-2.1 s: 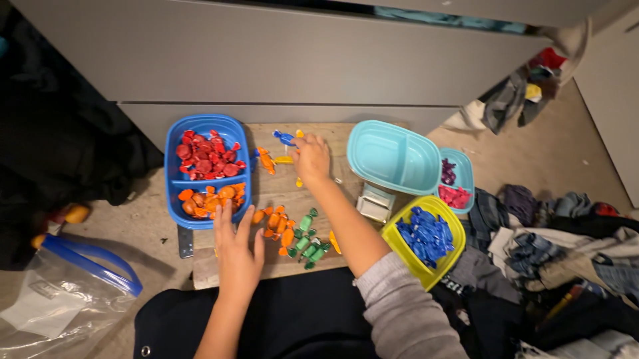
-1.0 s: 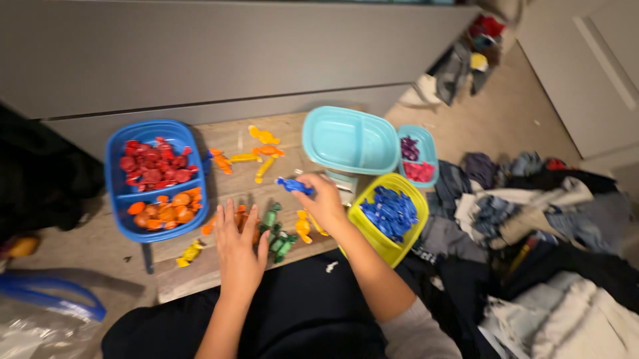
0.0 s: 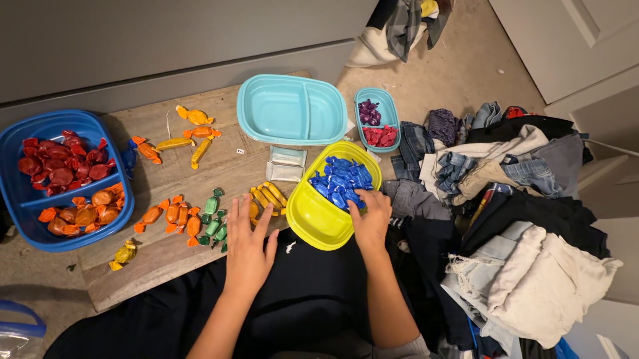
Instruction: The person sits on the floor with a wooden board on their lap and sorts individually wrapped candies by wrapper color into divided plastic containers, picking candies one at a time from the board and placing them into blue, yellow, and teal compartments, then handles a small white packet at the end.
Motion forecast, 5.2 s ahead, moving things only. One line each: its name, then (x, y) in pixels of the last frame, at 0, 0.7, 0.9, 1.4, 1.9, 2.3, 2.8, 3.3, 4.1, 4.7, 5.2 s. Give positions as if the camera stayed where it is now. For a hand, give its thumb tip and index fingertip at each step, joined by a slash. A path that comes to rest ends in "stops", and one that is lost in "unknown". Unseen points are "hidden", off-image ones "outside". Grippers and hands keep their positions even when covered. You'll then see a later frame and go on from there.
blue wrapped candy: (129, 158) (129, 158) (129, 158) (135, 165) (141, 172) (156, 183) (345, 187) (346, 202) hidden hidden hidden
left hand: (276, 232)/(270, 204) (191, 237)/(170, 213) (170, 242)/(145, 216) (144, 239)/(116, 217) (133, 244)/(102, 224) (140, 243)/(108, 222) (228, 231)/(216, 209) (295, 240)/(280, 216) (305, 223)/(289, 206) (305, 223)/(291, 209) (202, 228)/(189, 213)
right hand: (350, 204)/(357, 192) (246, 195)/(245, 180) (194, 184)/(180, 168) (150, 169)/(131, 156) (155, 174)/(136, 167) (175, 182)/(160, 171) (334, 183)/(342, 172) (345, 208)/(350, 196) (359, 205)/(374, 193) (366, 200)/(379, 186) (361, 191)/(379, 175)

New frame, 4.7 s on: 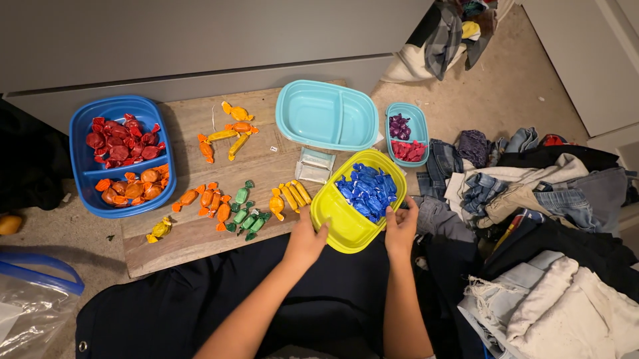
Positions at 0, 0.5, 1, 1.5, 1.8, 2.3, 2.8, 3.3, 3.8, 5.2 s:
yellow divided container: (358, 200) (353, 197) (346, 195) stops
orange wrapped candy: (242, 127) (242, 127) (242, 127) (250, 124) (249, 118) (215, 206) (202, 222) (199, 220) (196, 223) (324, 201)
left hand: (327, 221)/(315, 206) (232, 211)/(223, 195) (173, 222)/(144, 200) (161, 224)/(134, 202) (160, 226)/(131, 205) (186, 237)/(160, 215) (191, 238)/(162, 215) (193, 236)/(164, 213) (187, 240)/(165, 217) (221, 241)/(202, 216)
right hand: (389, 209)/(404, 197) (386, 198)/(407, 184) (258, 147)/(257, 136) (260, 122)/(256, 119) (258, 125)/(256, 116) (231, 210)/(217, 198) (216, 226)/(207, 213) (213, 227)/(203, 209) (210, 231)/(201, 216) (328, 208)/(331, 197)

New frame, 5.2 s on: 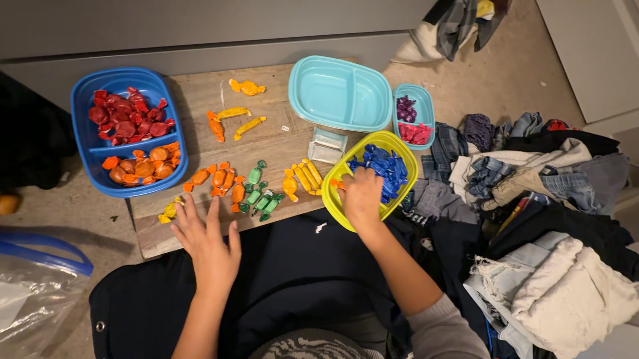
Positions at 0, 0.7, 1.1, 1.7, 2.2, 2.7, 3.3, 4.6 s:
orange wrapped candy: (229, 181) (229, 181) (224, 178) (252, 178) (344, 181) (342, 185) (335, 185) (342, 182)
left hand: (235, 224)/(216, 199) (200, 229)/(176, 205) (188, 230)/(163, 210) (197, 227)/(174, 204) (217, 225)/(196, 201) (231, 226)/(212, 200) (221, 229)/(201, 204) (193, 232)/(169, 209)
right hand: (339, 192)/(343, 181) (248, 196)/(237, 188) (233, 180)/(223, 177) (263, 183)/(258, 171) (346, 188)/(351, 176) (345, 187)/(345, 181) (329, 184)/(330, 172) (225, 193)/(215, 176)

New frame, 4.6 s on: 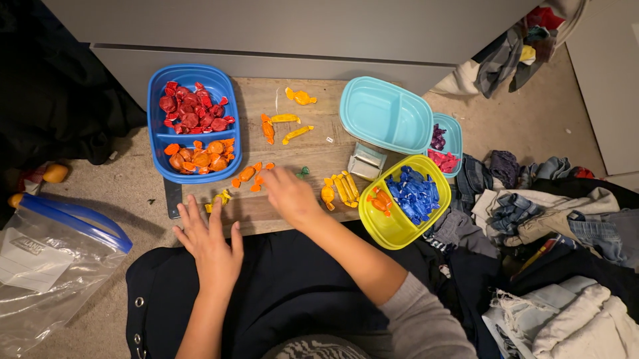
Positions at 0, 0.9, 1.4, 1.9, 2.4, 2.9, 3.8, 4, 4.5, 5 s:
orange wrapped candy: hidden (383, 205) (378, 203) (374, 203) (372, 212) hidden hidden hidden hidden hidden
orange wrapped candy: (260, 179) (260, 179) (260, 179) (260, 179) (260, 179) (259, 178) (359, 196) (381, 206) (374, 207) (370, 204)
left hand: (237, 225)/(219, 200) (278, 222)/(266, 194) (281, 226)/(269, 199) (275, 228)/(262, 200) (258, 229)/(242, 201) (240, 225)/(223, 201) (273, 226)/(261, 197) (288, 227)/(278, 196) (289, 231)/(280, 200) (265, 226)/(251, 197)
right hand: (270, 192)/(264, 175) (381, 214)/(386, 207) (373, 217)/(376, 209) (373, 213)/(379, 207) (285, 191)/(279, 183) (267, 178)/(258, 173) (355, 200)/(363, 190) (376, 211)/(385, 201) (371, 214)/(378, 204) (359, 202)/(366, 192)

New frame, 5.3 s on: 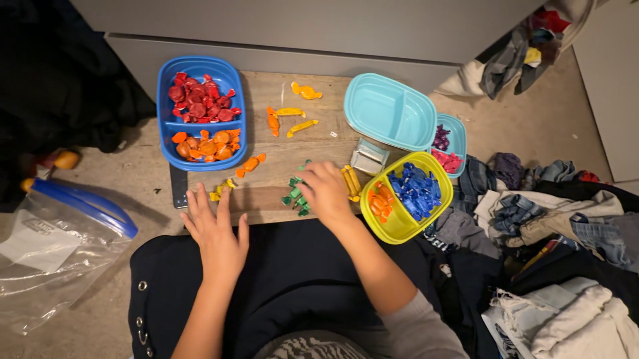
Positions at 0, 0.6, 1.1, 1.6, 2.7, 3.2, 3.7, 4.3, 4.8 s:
orange wrapped candy: (251, 165) (249, 166) (264, 164) (383, 190) (385, 204) hidden hidden hidden hidden
orange wrapped candy: (273, 122) (273, 122) (273, 122) (273, 122) (273, 122) (273, 122) (280, 123) (343, 161) (390, 213)
left hand: (245, 217)/(226, 189) (250, 218)/(235, 188) (251, 212)/(235, 184) (264, 216)/(250, 187) (275, 218)/(262, 189) (265, 214)/(249, 186) (252, 213)/(236, 187) (280, 218)/(269, 189) (321, 222)/(319, 194)
right hand: (301, 187)/(298, 175) (260, 169)/(248, 158) (271, 172)/(265, 157) (380, 196)/(387, 185) (382, 209)/(389, 196) (302, 153)/(309, 145) (276, 132)/(290, 127) (340, 168)/(348, 165) (384, 219)/(394, 214)

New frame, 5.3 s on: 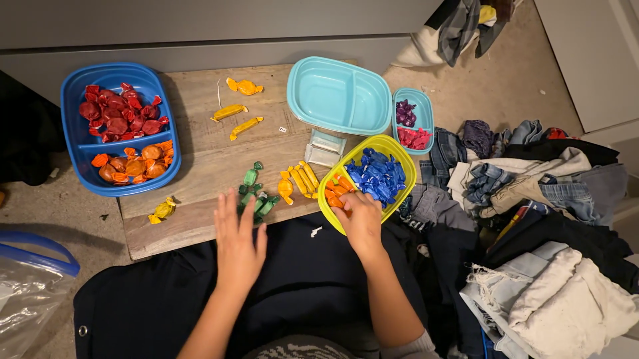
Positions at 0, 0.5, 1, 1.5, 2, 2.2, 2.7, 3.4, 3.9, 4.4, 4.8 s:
yellow divided container: (367, 183) (367, 183) (367, 183) (366, 186) (364, 191) (328, 188) (156, 160) (126, 160) (134, 160) (136, 153) (173, 151)
pair of yellow stick candies: (238, 119) (238, 119) (238, 119) (238, 119) (238, 119) (238, 119) (238, 119) (240, 128) (245, 138) (262, 148) (281, 163)
left hand: (264, 225)/(252, 197) (254, 222)/(244, 195) (277, 202)/(272, 183) (314, 206)/(313, 193) (317, 205)/(315, 191) (288, 203)/(283, 191) (109, 211)/(116, 198) (80, 214)/(87, 200) (95, 212)/(100, 200) (99, 207)/(105, 196) (134, 196)/(141, 184)
right hand: (335, 210)/(342, 203) (381, 196)/(387, 191) (392, 195)/(402, 199) (396, 197)/(386, 200) (397, 198)/(387, 200) (370, 188)/(363, 194) (257, 127)/(259, 126) (242, 125)/(233, 116) (253, 142)/(244, 132) (271, 150)/(262, 141) (290, 169)/(279, 157)

